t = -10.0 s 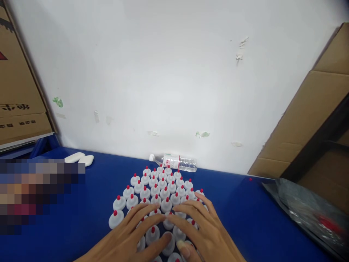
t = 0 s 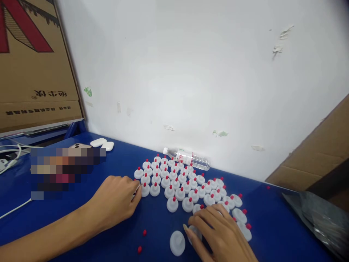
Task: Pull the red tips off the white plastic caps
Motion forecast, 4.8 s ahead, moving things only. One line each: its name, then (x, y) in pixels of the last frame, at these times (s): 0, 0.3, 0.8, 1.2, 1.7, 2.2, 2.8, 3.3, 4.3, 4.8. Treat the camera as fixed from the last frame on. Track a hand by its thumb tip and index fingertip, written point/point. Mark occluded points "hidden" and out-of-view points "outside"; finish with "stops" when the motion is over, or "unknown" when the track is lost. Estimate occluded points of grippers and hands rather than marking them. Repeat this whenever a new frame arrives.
white plastic cap: (194, 233) (193, 235) (196, 250) stops
white plastic cap: hidden (143, 206) (162, 255) (162, 258) (203, 200) (193, 214) (187, 226) (189, 222) (189, 228) (189, 228)
white plastic cap: (145, 190) (145, 190) (145, 190) (145, 190) (145, 190) (145, 190) (145, 190) (145, 190) (146, 190) (167, 261)
small red tip: hidden (135, 203) (148, 258) hidden hidden hidden hidden hidden (152, 222) (152, 222)
small red tip: (145, 184) (145, 184) (145, 184) (145, 184) (145, 184) (145, 184) (145, 184) (145, 184) (146, 186) (158, 258)
left hand: (137, 186)/(129, 199) (147, 191)/(132, 208) outside/(150, 261) unknown
right hand: (191, 225)/(189, 227) (198, 223)/(191, 224) (180, 251)/(162, 233) (178, 254)/(163, 240) (211, 204)/(202, 195) (199, 217)/(192, 215) (190, 229)/(185, 224) (193, 220)/(188, 219) (199, 217)/(195, 221) unknown

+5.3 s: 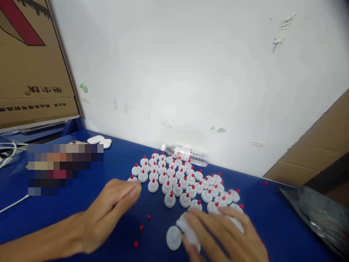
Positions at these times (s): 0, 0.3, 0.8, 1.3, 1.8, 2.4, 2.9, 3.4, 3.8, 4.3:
white plastic cap: (189, 221) (202, 204) (194, 209) (193, 208) (193, 208) (193, 208) (190, 208) (178, 210) (174, 216) (170, 215)
small red tip: (150, 210) (148, 194) (152, 200) hidden hidden hidden hidden hidden (151, 218) (151, 218)
left hand: (136, 194)/(125, 217) (150, 193)/(147, 199) (149, 197)/(157, 202) (134, 200)/(158, 210) (134, 202)/(157, 211) (144, 206)/(152, 221) (150, 211)/(151, 224) (149, 214)/(154, 226) (148, 195)/(157, 199) (137, 173)/(132, 176)

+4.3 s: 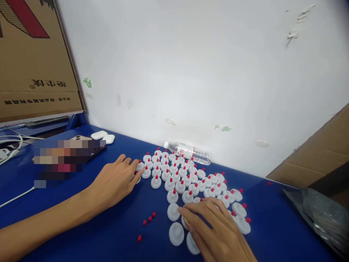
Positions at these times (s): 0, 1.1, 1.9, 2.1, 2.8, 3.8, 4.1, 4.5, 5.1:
white plastic cap: (135, 177) (170, 250) (188, 222) (185, 232) (166, 259) stops
white plastic cap: (172, 196) (172, 196) (172, 196) (172, 196) (172, 196) (172, 196) (172, 196) (172, 196) (164, 197)
small red tip: hidden hidden (151, 194) (156, 195) hidden (150, 212) stops
left hand: (140, 169)/(135, 172) (154, 254)/(148, 250) (152, 195)/(152, 200) (153, 196)/(156, 201) (142, 205)/(156, 215) (134, 213)/(161, 211) (139, 206)/(159, 208) (143, 202)/(160, 206) (147, 207)/(174, 197)
right hand: (195, 218)/(181, 210) (183, 241)/(170, 232) (192, 226)/(181, 226) (186, 234)/(181, 235) (176, 250)/(172, 245) (168, 248)/(168, 202) (169, 250)/(169, 201) (171, 245)/(169, 202) (168, 253)/(166, 209)

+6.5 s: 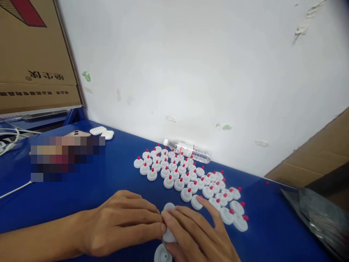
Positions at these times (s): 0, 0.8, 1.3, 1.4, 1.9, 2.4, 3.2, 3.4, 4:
white plastic cap: (170, 233) (168, 250) (196, 217) (188, 219) (184, 240) (186, 234) (185, 231) (185, 230) (188, 226)
right hand: (168, 240)/(164, 217) (167, 242)/(166, 238) (192, 223)/(184, 224) (190, 224)/(184, 224) (179, 239)/(178, 235) (182, 234)/(178, 226) (182, 229)/(177, 223) (181, 227)/(176, 222) (187, 224)/(177, 219)

